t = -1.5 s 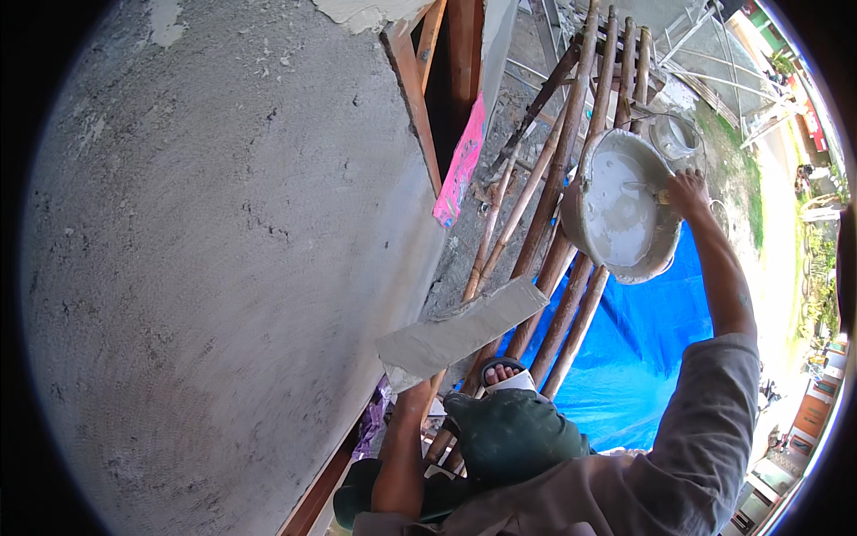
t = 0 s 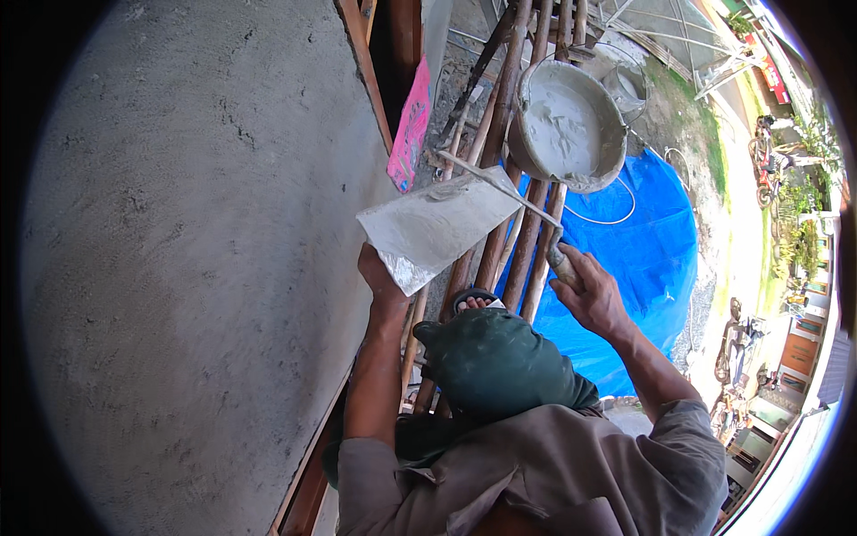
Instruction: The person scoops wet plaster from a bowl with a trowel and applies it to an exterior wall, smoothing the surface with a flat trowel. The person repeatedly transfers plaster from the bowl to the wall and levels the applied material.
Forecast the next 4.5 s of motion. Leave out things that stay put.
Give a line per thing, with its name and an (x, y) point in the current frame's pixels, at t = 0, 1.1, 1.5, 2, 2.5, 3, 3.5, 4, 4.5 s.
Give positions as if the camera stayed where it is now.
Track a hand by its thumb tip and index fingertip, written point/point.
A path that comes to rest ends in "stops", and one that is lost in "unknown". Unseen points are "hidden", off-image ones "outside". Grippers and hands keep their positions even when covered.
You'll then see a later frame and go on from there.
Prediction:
flat rectangular plastering trowel: (439, 226) (376, 262) (391, 268) (394, 270) (403, 265) (398, 270) (406, 271) (421, 262) (403, 253)
pointed trowel with wooden handle: (516, 198) (589, 109) (570, 119) (605, 101) (571, 126) (593, 93) (566, 118) (578, 150) (602, 133)
left hand: (424, 245)/(399, 222) (361, 285)/(346, 271) (372, 290)/(359, 276) (374, 298)/(360, 283) (379, 293)/(365, 277) (375, 289)/(360, 274) (384, 290)/(368, 274) (393, 285)/(376, 269) (377, 285)/(353, 268)
right hand: (559, 288)/(565, 247) (617, 134)/(621, 132) (604, 150)/(600, 145) (635, 128)/(641, 132) (595, 169)/(592, 165) (641, 120)/(632, 110) (608, 154)/(597, 149) (613, 181)/(609, 175) (634, 170)/(639, 161)

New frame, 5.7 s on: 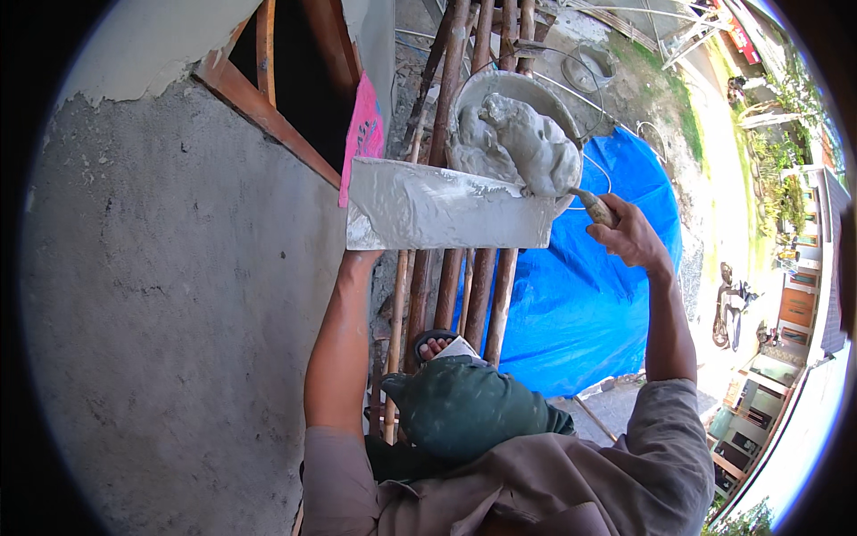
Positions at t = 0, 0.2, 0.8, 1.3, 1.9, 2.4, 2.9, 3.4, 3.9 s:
flat rectangular plastering trowel: (449, 209) (469, 197) (445, 217) (382, 260) (406, 240) (437, 215) (426, 210) (369, 244) (346, 252)
pointed trowel with wooden handle: (542, 158) (520, 168) (545, 130) (518, 177) (551, 164) (513, 181) (574, 132) (551, 167) (548, 179)
left hand: (364, 200)/(377, 180) (431, 195)/(412, 162) (389, 218)/(373, 194) (353, 280)/(325, 261) (360, 255)/(336, 236) (381, 224)/(363, 202) (364, 233)/(345, 219) (322, 289)/(317, 284) (341, 287)/(338, 283)
right hand: (591, 230)/(591, 210) (595, 236)/(590, 199) (583, 232)/(585, 194) (549, 189)/(550, 181) (597, 236)/(590, 211) (598, 226)/(578, 189) (604, 222)/(609, 187) (593, 204)/(591, 179) (341, 280)/(331, 259)

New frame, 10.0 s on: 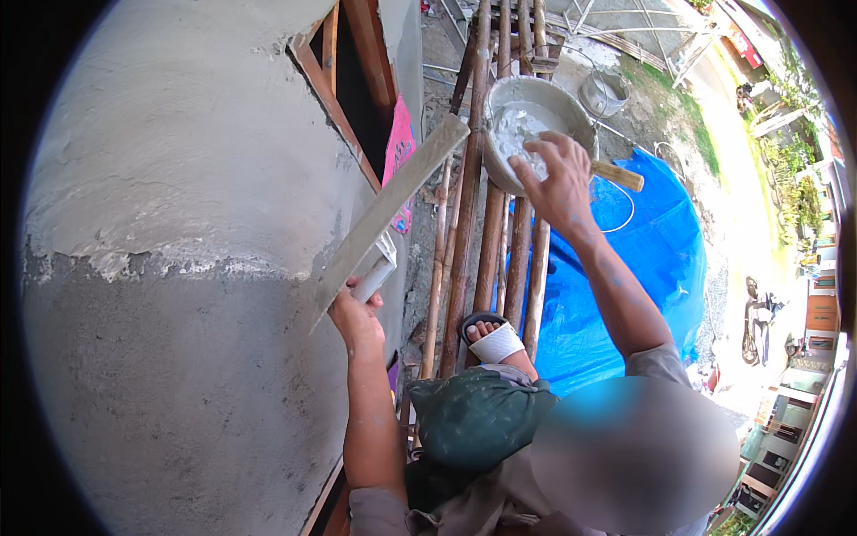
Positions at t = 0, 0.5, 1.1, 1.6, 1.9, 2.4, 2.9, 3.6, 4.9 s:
flat rectangular plastering trowel: (388, 214) (458, 279) (474, 241) (487, 207) (522, 183) (536, 206) (528, 238) (530, 249) (450, 286)
pointed trowel with wooden handle: (589, 165) (577, 115) (562, 155) (564, 142) (573, 137) (603, 144) (568, 143) stops
left hand: (336, 274)/(349, 276) (408, 287)/(386, 267) unknown
right hand: (508, 169)/(526, 149) (635, 138)/(633, 134) (589, 178)/(592, 173) (619, 190)/(618, 185) (641, 187)/(638, 164) (653, 205)/(653, 172) (558, 158)/(572, 163) (573, 82)/(574, 84) (465, 310)/(457, 288)

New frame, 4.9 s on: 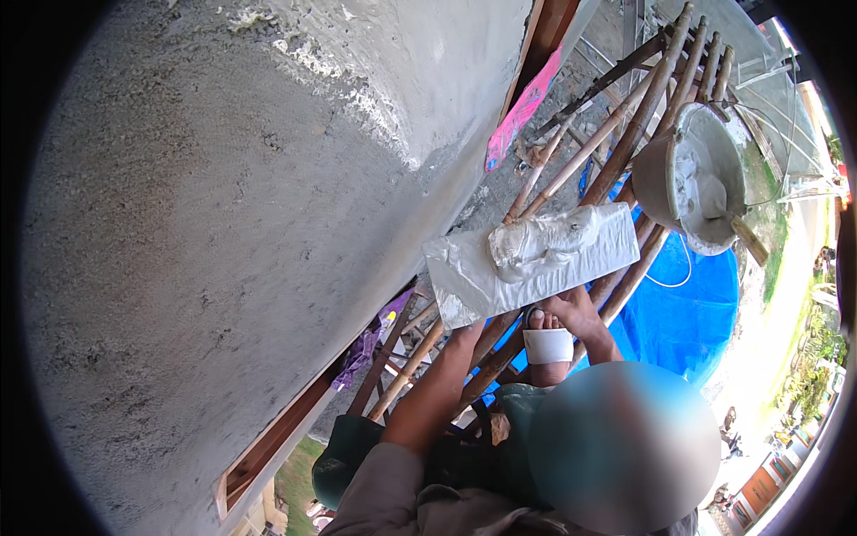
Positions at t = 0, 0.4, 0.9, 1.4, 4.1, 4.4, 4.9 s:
flat rectangular plastering trowel: (532, 261) (482, 211) (433, 169) (209, 106) (483, 90) (481, 147) outside
left hand: (485, 285)/(481, 270) (463, 258)/(460, 251) (420, 213)/(428, 211) (312, 307)/(334, 81) unknown
right hand: (541, 298)/(541, 268) (472, 234)/(471, 209) (449, 169)/(450, 172) unknown

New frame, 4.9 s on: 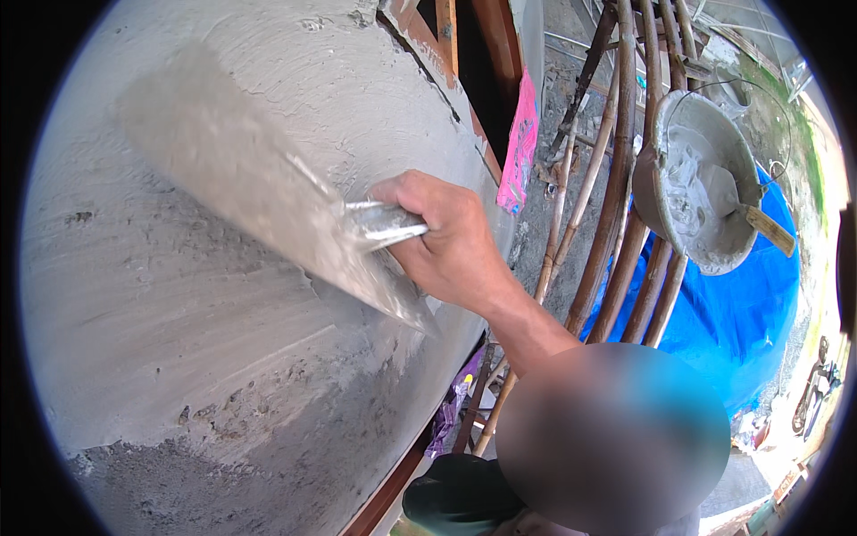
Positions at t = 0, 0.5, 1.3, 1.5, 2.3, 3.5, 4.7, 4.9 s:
flat rectangular plastering trowel: (274, 194) (416, 231) (410, 52) (433, 131) (314, 323) (656, 130) (593, 289) (573, 289)
pointed trowel with wooden handle: (724, 196) (724, 196) (724, 196) (724, 196) (724, 196) (720, 155) (685, 205) (717, 211)
left hand: outside outside outside outside (468, 464)/(459, 422) (627, 195)/(651, 204) (516, 289)/(503, 260) (528, 266)/(522, 236)
right hand: (400, 215)/(386, 194) (461, 225)/(457, 209) (436, 108)/(434, 89) (452, 143)/(451, 125) (355, 350)/(338, 323) (758, 189)/(758, 181) (722, 312)/(723, 293) (762, 327)/(763, 302)

